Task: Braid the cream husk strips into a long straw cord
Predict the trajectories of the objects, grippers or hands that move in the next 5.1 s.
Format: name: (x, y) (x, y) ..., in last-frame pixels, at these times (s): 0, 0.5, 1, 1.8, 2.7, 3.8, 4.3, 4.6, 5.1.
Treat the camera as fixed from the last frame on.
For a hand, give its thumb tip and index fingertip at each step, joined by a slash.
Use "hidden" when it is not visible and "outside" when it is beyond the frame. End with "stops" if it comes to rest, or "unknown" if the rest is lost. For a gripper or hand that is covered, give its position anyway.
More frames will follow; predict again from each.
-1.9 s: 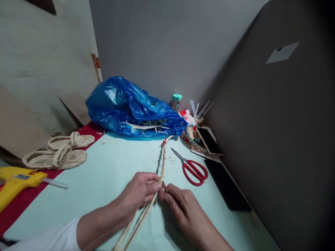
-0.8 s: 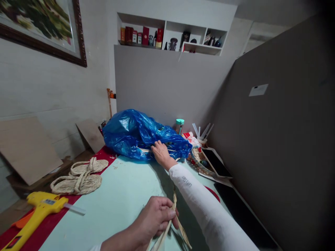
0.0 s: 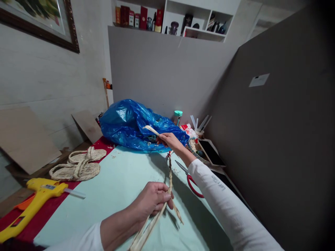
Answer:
cream husk strip: (160, 135) (177, 159) (190, 179) (195, 218) (193, 220) hidden hidden hidden hidden
left hand: (174, 196)/(173, 197) (174, 191)/(172, 195) (173, 189)/(175, 193) (172, 189)/(176, 193) (173, 190)/(174, 197) (174, 195)/(173, 197) (165, 202)/(166, 195) (161, 199)/(160, 204) (169, 219)/(171, 210)
right hand: (160, 135)/(156, 141) (174, 155)/(168, 152) (198, 194)/(190, 197) (184, 213)/(186, 223) (184, 212)/(187, 220) (177, 205)/(172, 193) (164, 198)/(166, 212) (165, 199)/(166, 216) (170, 204)/(165, 206)

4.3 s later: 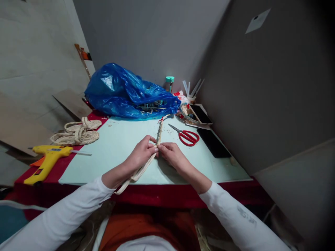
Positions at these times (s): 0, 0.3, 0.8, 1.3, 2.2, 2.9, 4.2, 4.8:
left hand: (159, 149)/(159, 145) (156, 147)/(155, 151) (163, 158)/(165, 154) (167, 145)/(165, 147) (162, 147)/(162, 149) (160, 152)/(157, 147) (165, 146)/(166, 144) (165, 148)/(162, 152)
right hand: (158, 146)/(160, 155) (159, 147)/(161, 158) (162, 147)/(159, 150) (162, 147)/(160, 152) (160, 158)/(157, 153) (156, 147)/(159, 157) (164, 148)/(160, 151) (166, 156)/(165, 152)

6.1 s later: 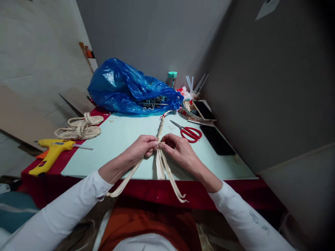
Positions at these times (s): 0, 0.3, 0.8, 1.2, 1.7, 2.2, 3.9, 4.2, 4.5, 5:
braided cream husk cord: (160, 135) (161, 132) (160, 133) (159, 132) (158, 130) (158, 129) (156, 129) (156, 131) (155, 130) (158, 133)
red-handled scissors: (186, 131) (186, 131) (185, 130) (184, 131) (180, 149) (169, 150) (188, 131) stops
left hand: (162, 144)/(158, 147) (164, 143)/(158, 147) (161, 144)/(158, 148) (162, 143)/(157, 144) (161, 140)/(160, 141) (162, 143)/(161, 142) (159, 137)/(155, 141) (159, 140)/(154, 143) (157, 137)/(154, 142) (160, 143)/(158, 148)
right hand: (163, 144)/(163, 146) (166, 138)/(166, 143) (183, 133)/(183, 130) (187, 133)/(189, 133) (176, 157)/(177, 147) (169, 152)/(171, 153) (162, 127)/(158, 123) (150, 131)/(149, 129) (156, 152)/(147, 152) (162, 148)/(169, 156)

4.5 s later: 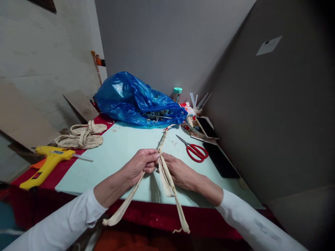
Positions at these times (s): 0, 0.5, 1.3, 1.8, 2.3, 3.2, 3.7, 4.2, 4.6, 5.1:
braided cream husk cord: (161, 146) (164, 151) (167, 153) (167, 151) (167, 154) (171, 155) (170, 155) stops
left hand: (164, 155)/(160, 160) (165, 162)/(162, 166) (170, 166)/(170, 171) (169, 165)/(168, 167) (164, 167)/(163, 170) (168, 163)/(169, 161) (171, 170)/(170, 172) (170, 170)/(168, 172) (169, 172)/(167, 171) (170, 173)/(168, 168)
right hand: (160, 171)/(151, 169) (168, 168)/(174, 177) (166, 181)/(163, 176) (166, 159)/(168, 169) (164, 164)/(169, 176) (170, 169)/(166, 171) (172, 171)/(171, 173) (170, 189)/(164, 185) (169, 190)/(164, 187) (174, 168)/(170, 173)

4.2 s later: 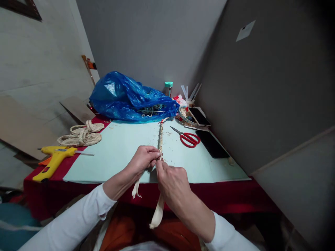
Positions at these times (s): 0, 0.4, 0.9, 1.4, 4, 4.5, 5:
braided cream husk cord: (161, 144) (160, 144) (158, 141) (159, 142) (159, 148) (159, 149) (163, 151)
left hand: (163, 154)/(162, 156) (161, 156)/(160, 156) (161, 155)/(161, 153) (159, 158)/(158, 151) (159, 162)/(160, 161) (153, 160)/(154, 162) (157, 160)/(157, 162)
right hand: (164, 171)/(159, 168) (164, 171)/(159, 170) (163, 150)/(162, 156) (159, 156)/(160, 160) (157, 155)/(159, 163) (159, 159)/(157, 164) (161, 162)/(163, 162)

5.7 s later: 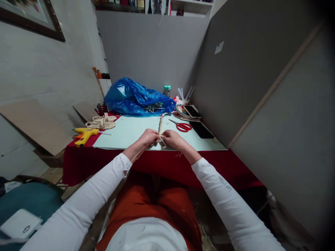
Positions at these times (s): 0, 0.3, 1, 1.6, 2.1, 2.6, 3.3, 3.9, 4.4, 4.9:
left hand: (162, 138)/(160, 138) (162, 138)/(159, 140) (161, 136)/(161, 138) (159, 138)/(157, 138) (158, 137)/(155, 138) (155, 135)/(156, 138) (163, 136)/(162, 136) stops
right hand: (162, 138)/(163, 140) (164, 136)/(163, 141) (158, 132)/(161, 139) (157, 134)/(161, 138) (159, 135)/(160, 138) (157, 135)/(159, 138) (160, 135)/(159, 137) (161, 141)/(158, 140) (163, 132)/(164, 137) (159, 136)/(163, 142)

